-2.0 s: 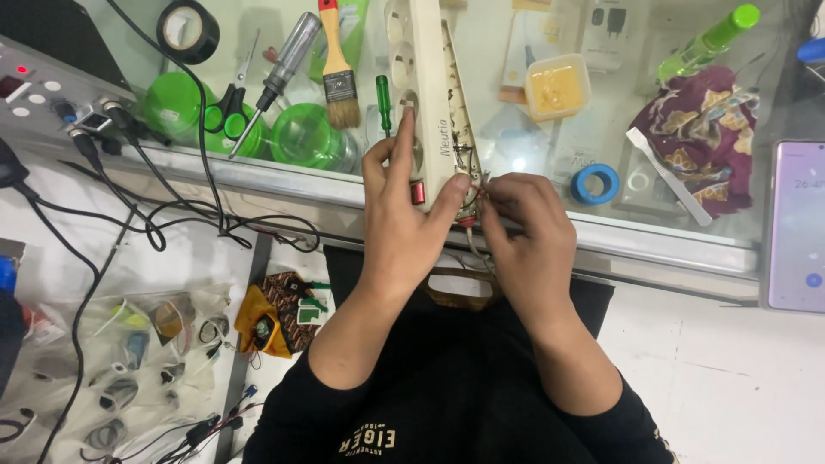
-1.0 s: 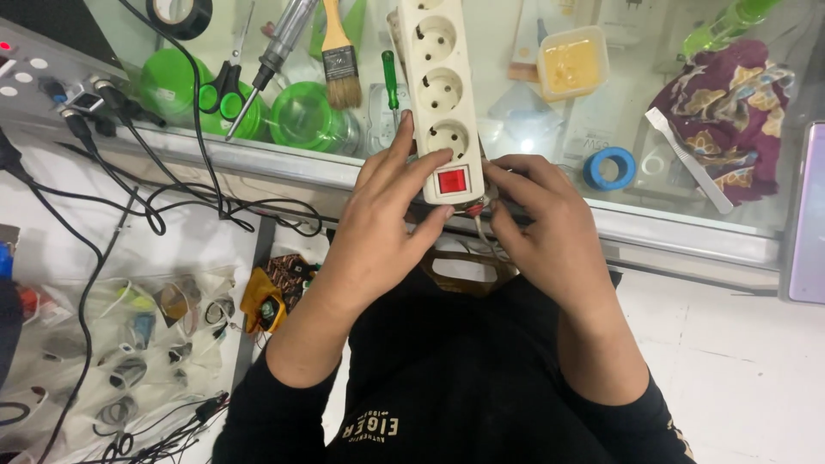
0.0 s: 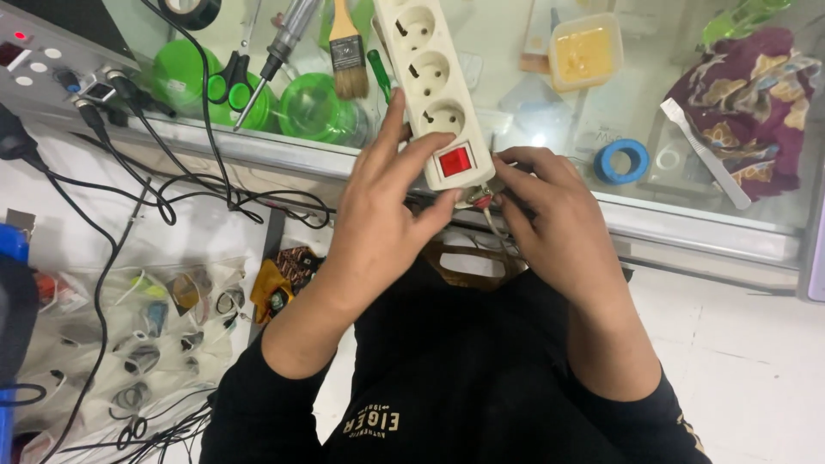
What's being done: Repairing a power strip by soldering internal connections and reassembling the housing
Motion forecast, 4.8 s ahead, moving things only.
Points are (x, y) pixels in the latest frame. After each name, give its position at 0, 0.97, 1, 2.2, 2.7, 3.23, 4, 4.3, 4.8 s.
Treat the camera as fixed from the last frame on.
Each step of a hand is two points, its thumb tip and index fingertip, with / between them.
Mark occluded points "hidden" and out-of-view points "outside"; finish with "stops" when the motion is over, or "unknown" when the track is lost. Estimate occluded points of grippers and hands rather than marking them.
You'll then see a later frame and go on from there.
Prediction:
cream power strip top cover with sockets and red switch: (432, 77) (412, 65) (414, 63) (430, 84) (431, 92) (446, 92) (395, 90) (406, 90) (413, 89)
cream power strip base with metal contacts and wires: (474, 193) (454, 105) (456, 103) (472, 124) (457, 136) (475, 140) (425, 75) (453, 134) (465, 132)
left hand: (456, 195)/(450, 140) (415, 169)/(394, 126) (413, 168)/(393, 125) (422, 204)/(409, 161) (417, 198)/(407, 152) (432, 194)/(424, 154) (461, 203)/(440, 171) (453, 202)/(437, 170) (455, 198)/(438, 167)
right hand: (502, 197)/(487, 160) (508, 189)/(492, 153) (508, 189)/(493, 153) (519, 176)/(503, 135) (479, 219)/(444, 135) (462, 216)/(482, 154) (459, 209)/(460, 151) (456, 216)/(462, 148) (489, 168)/(481, 147)

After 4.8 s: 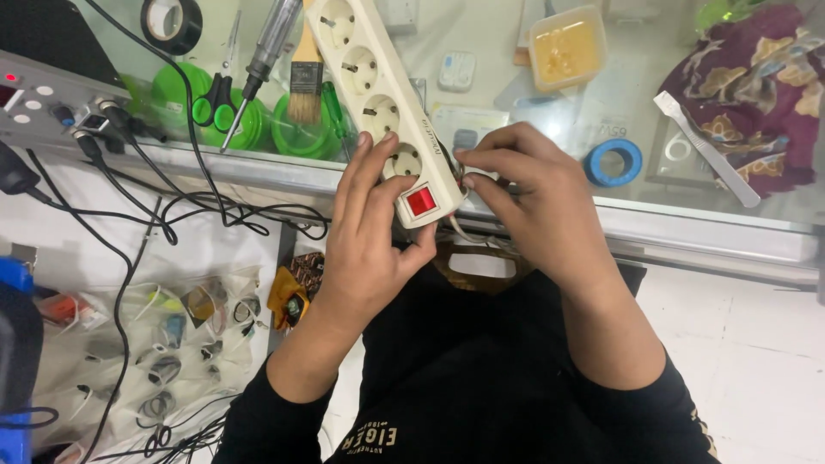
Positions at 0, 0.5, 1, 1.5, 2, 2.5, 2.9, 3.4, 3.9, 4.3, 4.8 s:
cream power strip top cover with sockets and red switch: (380, 103) (380, 103) (381, 101) (379, 102) (373, 99) (366, 106) (366, 103) (374, 107) (369, 110) (421, 87) (444, 90)
cream power strip base with metal contacts and wires: (441, 142) (429, 129) (429, 128) (451, 174) (385, 116) (360, 121) (354, 134) (355, 125) (353, 134) (391, 113) (403, 110)
left hand: (434, 211)/(413, 181) (429, 217)/(407, 187) (433, 213)/(413, 182) (453, 221)/(427, 173) (445, 223)/(421, 168) (273, 106)/(209, 37) (315, 77)/outside (299, 104)/(256, 44) (402, 259)/(394, 194) (436, 250)/(432, 175) (429, 242)/(432, 175)
right hand: (467, 178)/(457, 157) (464, 192)/(446, 166) (463, 182)/(454, 178) (475, 189)/(460, 179) (447, 186)/(453, 136) (433, 183)/(438, 133) (398, 215)/(425, 133) (407, 211)/(437, 154) (412, 205)/(426, 143) (447, 184)/(476, 121) (472, 184)/(493, 127)

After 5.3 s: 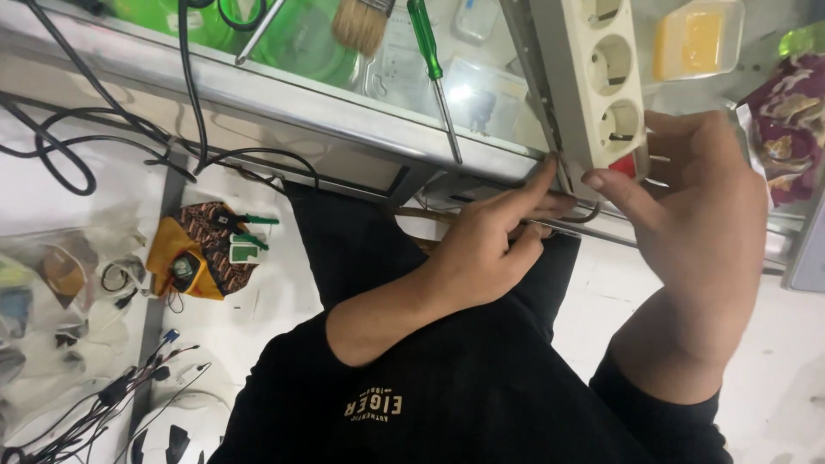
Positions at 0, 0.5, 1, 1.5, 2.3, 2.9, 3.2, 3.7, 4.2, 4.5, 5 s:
cream power strip top cover with sockets and red switch: (599, 77) (607, 84) (617, 78) (779, 98) (698, 124) (729, 133) (742, 154) (748, 150) (752, 159) (756, 154) (678, 164)
cream power strip base with metal contacts and wires: (539, 84) (548, 87) (552, 85) (663, 140) (667, 180) (695, 175) (676, 171) (676, 182) (692, 189) (682, 184) (640, 178)
left hand: (535, 229)/(556, 157) (534, 232)/(556, 167) (485, 184)/(497, 142) (660, 277)/(622, 131) (662, 300)/(613, 156) (683, 294)/(634, 148) (673, 283)/(630, 143) (662, 288)/(618, 149) (670, 299)/(620, 149) (664, 294)/(616, 148) (649, 280)/(600, 148)
right hand: (585, 177)/(649, 128) (562, 166)/(642, 133) (567, 192)/(680, 122) (645, 275)/(631, 245) (594, 229)/(582, 202) (631, 239)/(600, 193) (698, 292)/(638, 213) (700, 294)/(625, 200) (671, 285)/(602, 202) (670, 285)/(603, 207) (674, 274)/(603, 208)

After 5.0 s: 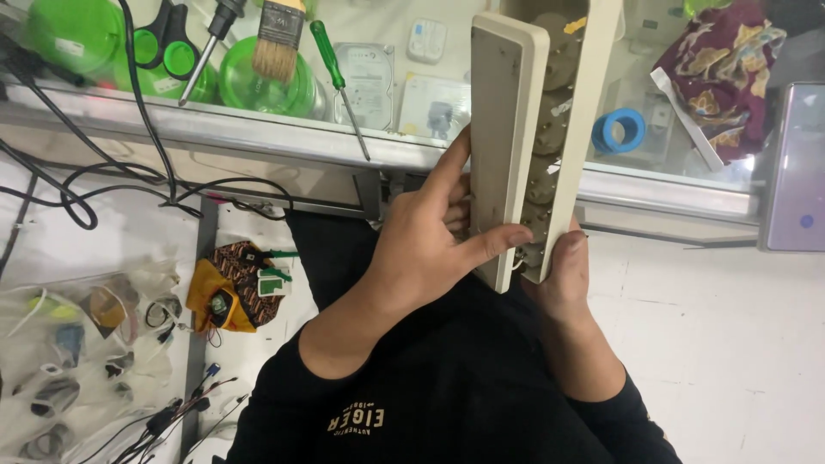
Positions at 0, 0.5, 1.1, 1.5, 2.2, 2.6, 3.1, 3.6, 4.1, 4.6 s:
cream power strip top cover with sockets and red switch: (570, 129) (541, 128) (527, 108) (525, 101) (524, 58) (549, 76) (569, 86) (559, 86) (585, 72) (591, 86)
cream power strip base with metal contacts and wires: (503, 142) (481, 140) (436, 174) (422, 177) (420, 177) (419, 178) (404, 177) (411, 178) (411, 166) (415, 129)
left hand: (523, 235)/(473, 122) (515, 223)/(456, 122) (448, 213)/(432, 140) (432, 207)/(432, 143) (417, 198)/(426, 142) (420, 199)/(420, 141) (406, 192)/(410, 132) (410, 188)/(416, 124) (432, 204)/(413, 132) (462, 208)/(417, 113)
right hand: (577, 234)/(525, 185) (548, 233)/(518, 187) (596, 207)/(526, 162) (595, 193)/(521, 141) (585, 196)/(501, 120) (583, 175)/(480, 160) (582, 171)/(468, 156) (559, 171)/(455, 138) (591, 179)/(486, 128) (560, 181)/(513, 147)

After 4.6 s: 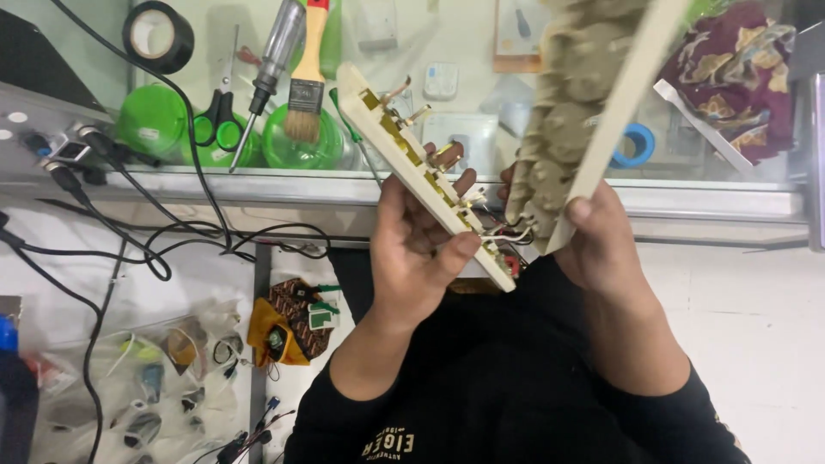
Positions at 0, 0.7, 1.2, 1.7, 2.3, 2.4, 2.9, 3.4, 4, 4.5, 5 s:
cream power strip top cover with sockets and red switch: (590, 113) (517, 144) (496, 152) (489, 148) (535, 105) (537, 107) (498, 123) (511, 143) (519, 217) (518, 208) (494, 212)
cream power strip base with metal contacts and wires: (425, 174) (421, 185) (423, 165) (430, 161) (438, 150) (443, 153) (457, 140) (473, 152) (484, 216) (483, 206) (467, 207)
left hand: (473, 241)/(428, 157) (476, 265)/(440, 166) (464, 227)/(430, 152) (465, 226)/(427, 148) (447, 245)/(422, 148) (451, 245)/(422, 149) (465, 241)/(422, 143) (486, 233)/(460, 151) (543, 258)/(445, 139) (547, 283)/(456, 145) (503, 256)/(458, 150)
right hand: (570, 206)/(525, 176) (532, 226)/(518, 186) (515, 251)/(502, 194) (501, 255)/(492, 190) (525, 249)/(497, 222) (524, 249)/(496, 222) (505, 260)/(496, 217) (492, 266)/(496, 199) (484, 282)/(513, 212) (477, 275)/(504, 217) (481, 295)/(514, 235)

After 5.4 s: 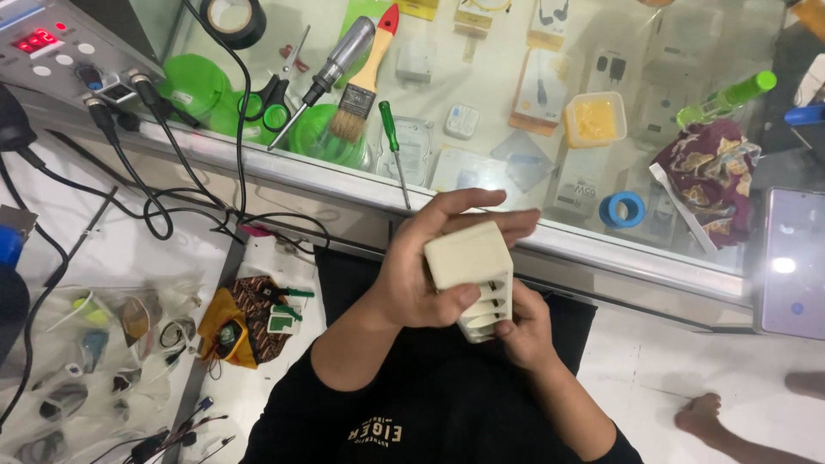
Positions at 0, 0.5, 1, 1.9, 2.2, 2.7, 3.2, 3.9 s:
cream power strip top cover with sockets and red switch: (472, 271) (449, 263) (422, 261) (422, 251) (425, 248) (451, 215) (438, 225) (545, 208)
cream power strip base with metal contacts and wires: (462, 232) (472, 248) (437, 244) (441, 239) (444, 237) (481, 211) (456, 213) (506, 211)
left hand: (482, 291)/(495, 205) (423, 248)/(435, 192) (316, 215)/(369, 174) (399, 271)/(449, 231) (403, 265)/(451, 232) (475, 247)/(486, 215) (443, 246)/(460, 218) (528, 324)/(503, 317)
right hand: (503, 328)/(487, 283) (496, 343)/(510, 279) (484, 359)/(505, 292) (459, 337)/(496, 282) (461, 329)/(496, 284) (475, 338)/(518, 273) (480, 335)/(508, 276) (568, 309)/(536, 259)

